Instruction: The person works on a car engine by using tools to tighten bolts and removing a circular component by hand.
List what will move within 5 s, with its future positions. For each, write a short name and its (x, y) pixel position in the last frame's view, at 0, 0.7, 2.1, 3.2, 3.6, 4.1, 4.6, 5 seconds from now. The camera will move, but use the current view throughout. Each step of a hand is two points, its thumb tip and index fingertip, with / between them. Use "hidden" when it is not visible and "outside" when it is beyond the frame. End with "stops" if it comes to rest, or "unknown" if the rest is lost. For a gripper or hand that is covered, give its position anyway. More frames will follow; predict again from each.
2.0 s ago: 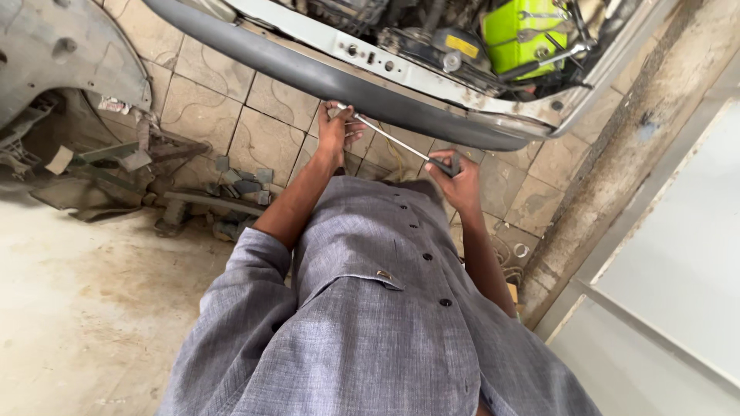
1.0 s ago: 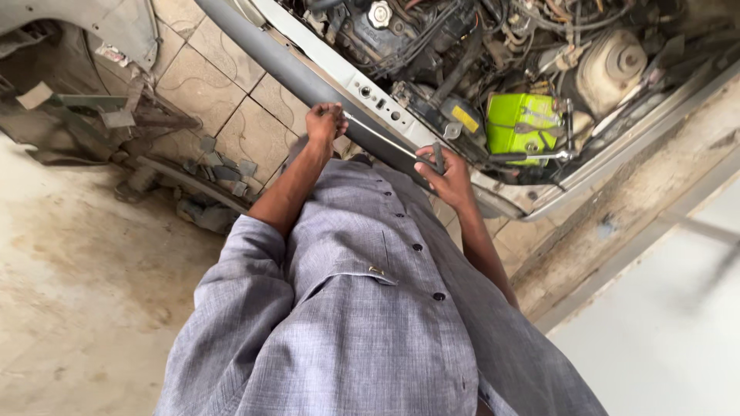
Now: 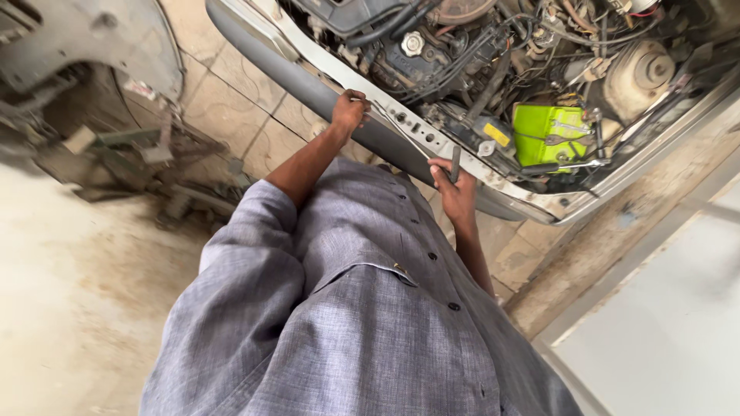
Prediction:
T-handle socket wrench: (410, 139) (445, 192) (434, 232) (428, 235) (432, 235) (435, 229) (417, 236) (415, 236)
round air filter housing with intake snorkel: (453, 7) (453, 7) (453, 7) (453, 7) (447, 2) outside stops
left hand: (368, 102)/(365, 98) (420, 37)/outside (417, 10)/outside unknown
right hand: (434, 168)/(430, 163) (447, 214)/(447, 212) (432, 242)/(434, 241) (432, 251)/(431, 250) (436, 253)/(436, 252) (440, 250)/(440, 248) (420, 253)/(419, 253) (415, 256)/(414, 256)

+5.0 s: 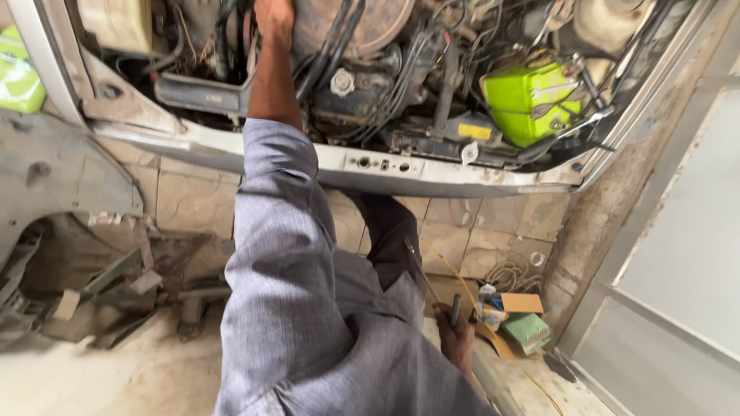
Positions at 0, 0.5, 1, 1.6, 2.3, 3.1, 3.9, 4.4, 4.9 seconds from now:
T-handle socket wrench: (431, 289) (427, 283) (435, 285) (439, 275) (473, 263) (565, 225) (511, 201) (510, 204) (506, 223)
round air filter housing with intake snorkel: (349, 16) (346, 10) (321, 40) (320, 64) (404, 96) (421, 104) (420, 98) stops
left hand: outside outside (317, 18)/(281, 18) (333, 84)/(299, 46) (361, 145)/(364, 119) (380, 144)/(385, 134) (379, 142)/(386, 131) (379, 140)/(398, 115) (382, 151)/(401, 127)
right hand: (440, 315)/(440, 311) (435, 309)/(434, 305) (441, 305)/(441, 300) (452, 297)/(451, 292) (490, 289)/(486, 283) (577, 274)/(574, 266) (526, 254)/(523, 244) (529, 254)/(526, 245) (521, 259)/(518, 250)

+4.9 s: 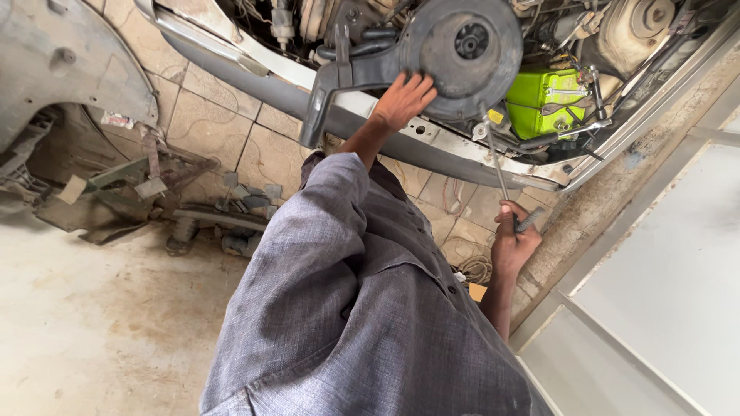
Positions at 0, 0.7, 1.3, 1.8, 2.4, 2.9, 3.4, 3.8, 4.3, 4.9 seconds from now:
T-handle socket wrench: (501, 178) (466, 178) (406, 173) (411, 186) (409, 165) (410, 158) (408, 158) (406, 156) (409, 152) (411, 162)
round air filter housing with intake snorkel: (456, 55) (440, 100) stops
left hand: (408, 105)/(430, 87) (368, 141)/(372, 133) (381, 144)/(383, 124) (330, 132)/(310, 106) (323, 115)/(315, 106) (328, 122)/(313, 111) (328, 122)/(313, 111) (328, 122)/(314, 112) (325, 122)/(313, 102) (398, 182)/(395, 171)
right hand: (505, 208)/(504, 202) (476, 209)/(475, 204) (421, 204)/(420, 199) (419, 209)/(419, 206) (412, 192)/(413, 187) (413, 185)/(413, 180) (415, 184)/(414, 180) (412, 184)/(412, 180) (410, 175)/(412, 170) (422, 181)/(452, 160)

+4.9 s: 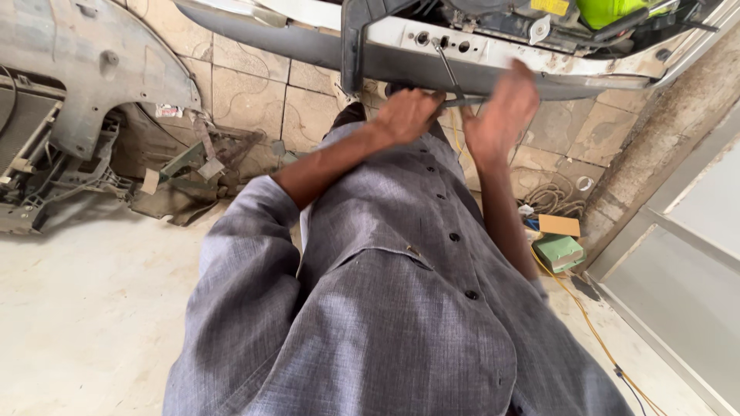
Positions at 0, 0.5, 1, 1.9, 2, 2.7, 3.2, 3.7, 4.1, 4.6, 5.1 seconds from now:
T-handle socket wrench: (454, 83) (451, 81) (442, 90) (461, 91) (469, 89) (471, 80) (477, 88) (476, 81) (466, 84) (462, 86) (469, 82)
left hand: (443, 111)/(437, 99) (443, 135)/(441, 122) (451, 73)/(452, 66) (457, 80)/(464, 72) (456, 77)/(465, 71) (459, 80)/(468, 69) (469, 83)/(473, 74) (466, 79)/(468, 71) (459, 81)/(466, 73) (456, 84)/(458, 77) (462, 82)/(465, 73)
right hand: (470, 103)/(505, 68) (452, 111)/(448, 86) (462, 110)/(453, 93) (490, 118)/(487, 104) (493, 112)/(500, 108) (474, 112)/(490, 90) (489, 100)/(543, 80) (494, 96)/(518, 85) (487, 116)/(480, 87) (477, 109)/(484, 82) (488, 96)/(509, 75)

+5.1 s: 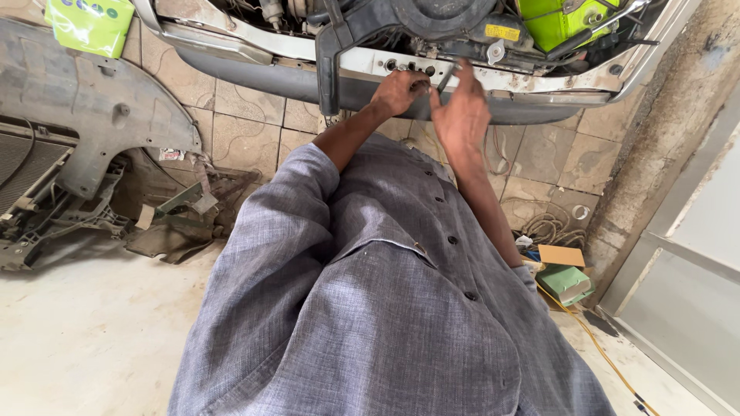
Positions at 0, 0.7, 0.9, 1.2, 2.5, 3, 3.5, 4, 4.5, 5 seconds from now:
T-handle socket wrench: (425, 86) (425, 95) (420, 97) (412, 105) (398, 99) (395, 94) (395, 90) (402, 87) (396, 81) (403, 89)
left hand: (424, 92)/(427, 84) (423, 103)/(432, 91) (424, 110)/(430, 101) (416, 117)/(426, 110) (402, 101)/(407, 97) (400, 98)/(406, 94) (399, 90)/(407, 80) (400, 96)/(409, 82) (394, 85)/(405, 71) (400, 90)/(407, 74)
right hand: (439, 90)/(455, 69) (432, 108)/(445, 97) (433, 118)/(438, 101) (423, 128)/(424, 114) (407, 119)/(409, 106) (407, 116)/(409, 100) (403, 101)/(416, 106) (404, 102)/(407, 92) (406, 94)/(420, 101) (409, 107)/(393, 99)

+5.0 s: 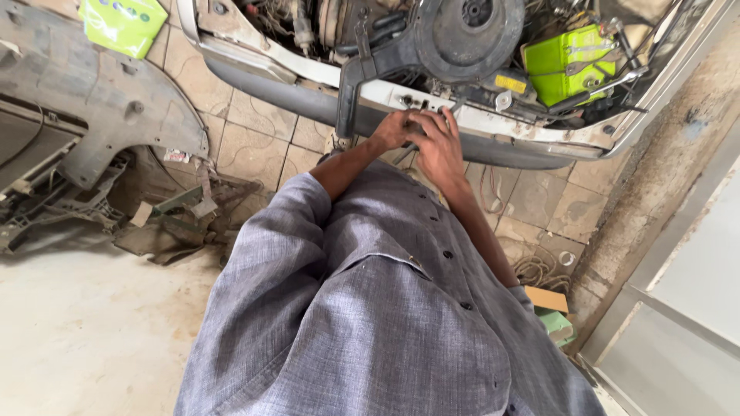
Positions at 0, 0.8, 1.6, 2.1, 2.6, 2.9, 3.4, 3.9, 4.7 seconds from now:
T-handle socket wrench: (421, 125) (420, 120) (418, 125) (422, 128) (420, 150) (413, 165) (348, 131) (300, 93) (274, 4)
left hand: (416, 125)/(423, 112) (416, 125)/(423, 114) (417, 130)/(423, 119) (415, 133)/(426, 123) (422, 156)/(429, 146) (417, 171)/(421, 160) (358, 132)/(350, 117) (303, 88)/(297, 77) (273, 31)/(270, 21)
right hand: (426, 142)/(413, 133) (423, 134)/(434, 117) (430, 144)/(425, 110) (430, 139)/(450, 127) (418, 159)/(420, 155) (415, 181)/(419, 177) (361, 159)/(365, 153) (302, 104)/(305, 101) (251, 28)/outside

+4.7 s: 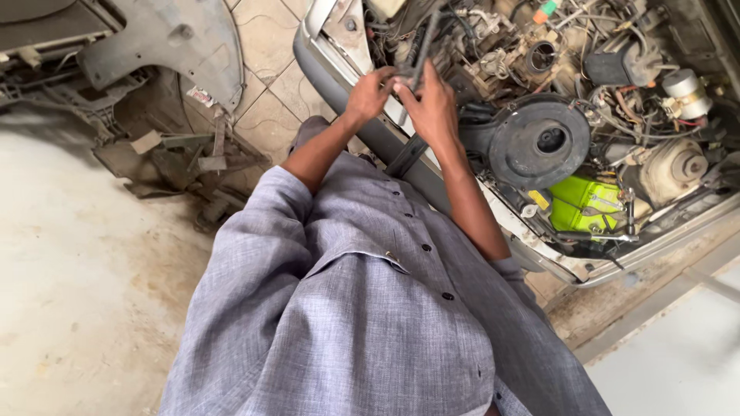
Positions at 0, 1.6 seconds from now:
T-handle socket wrench: (416, 69) (402, 27)
left hand: (396, 81)/(396, 70) (405, 45)/(397, 9)
right hand: (397, 87)/(422, 59) (416, 74)/(408, 31)

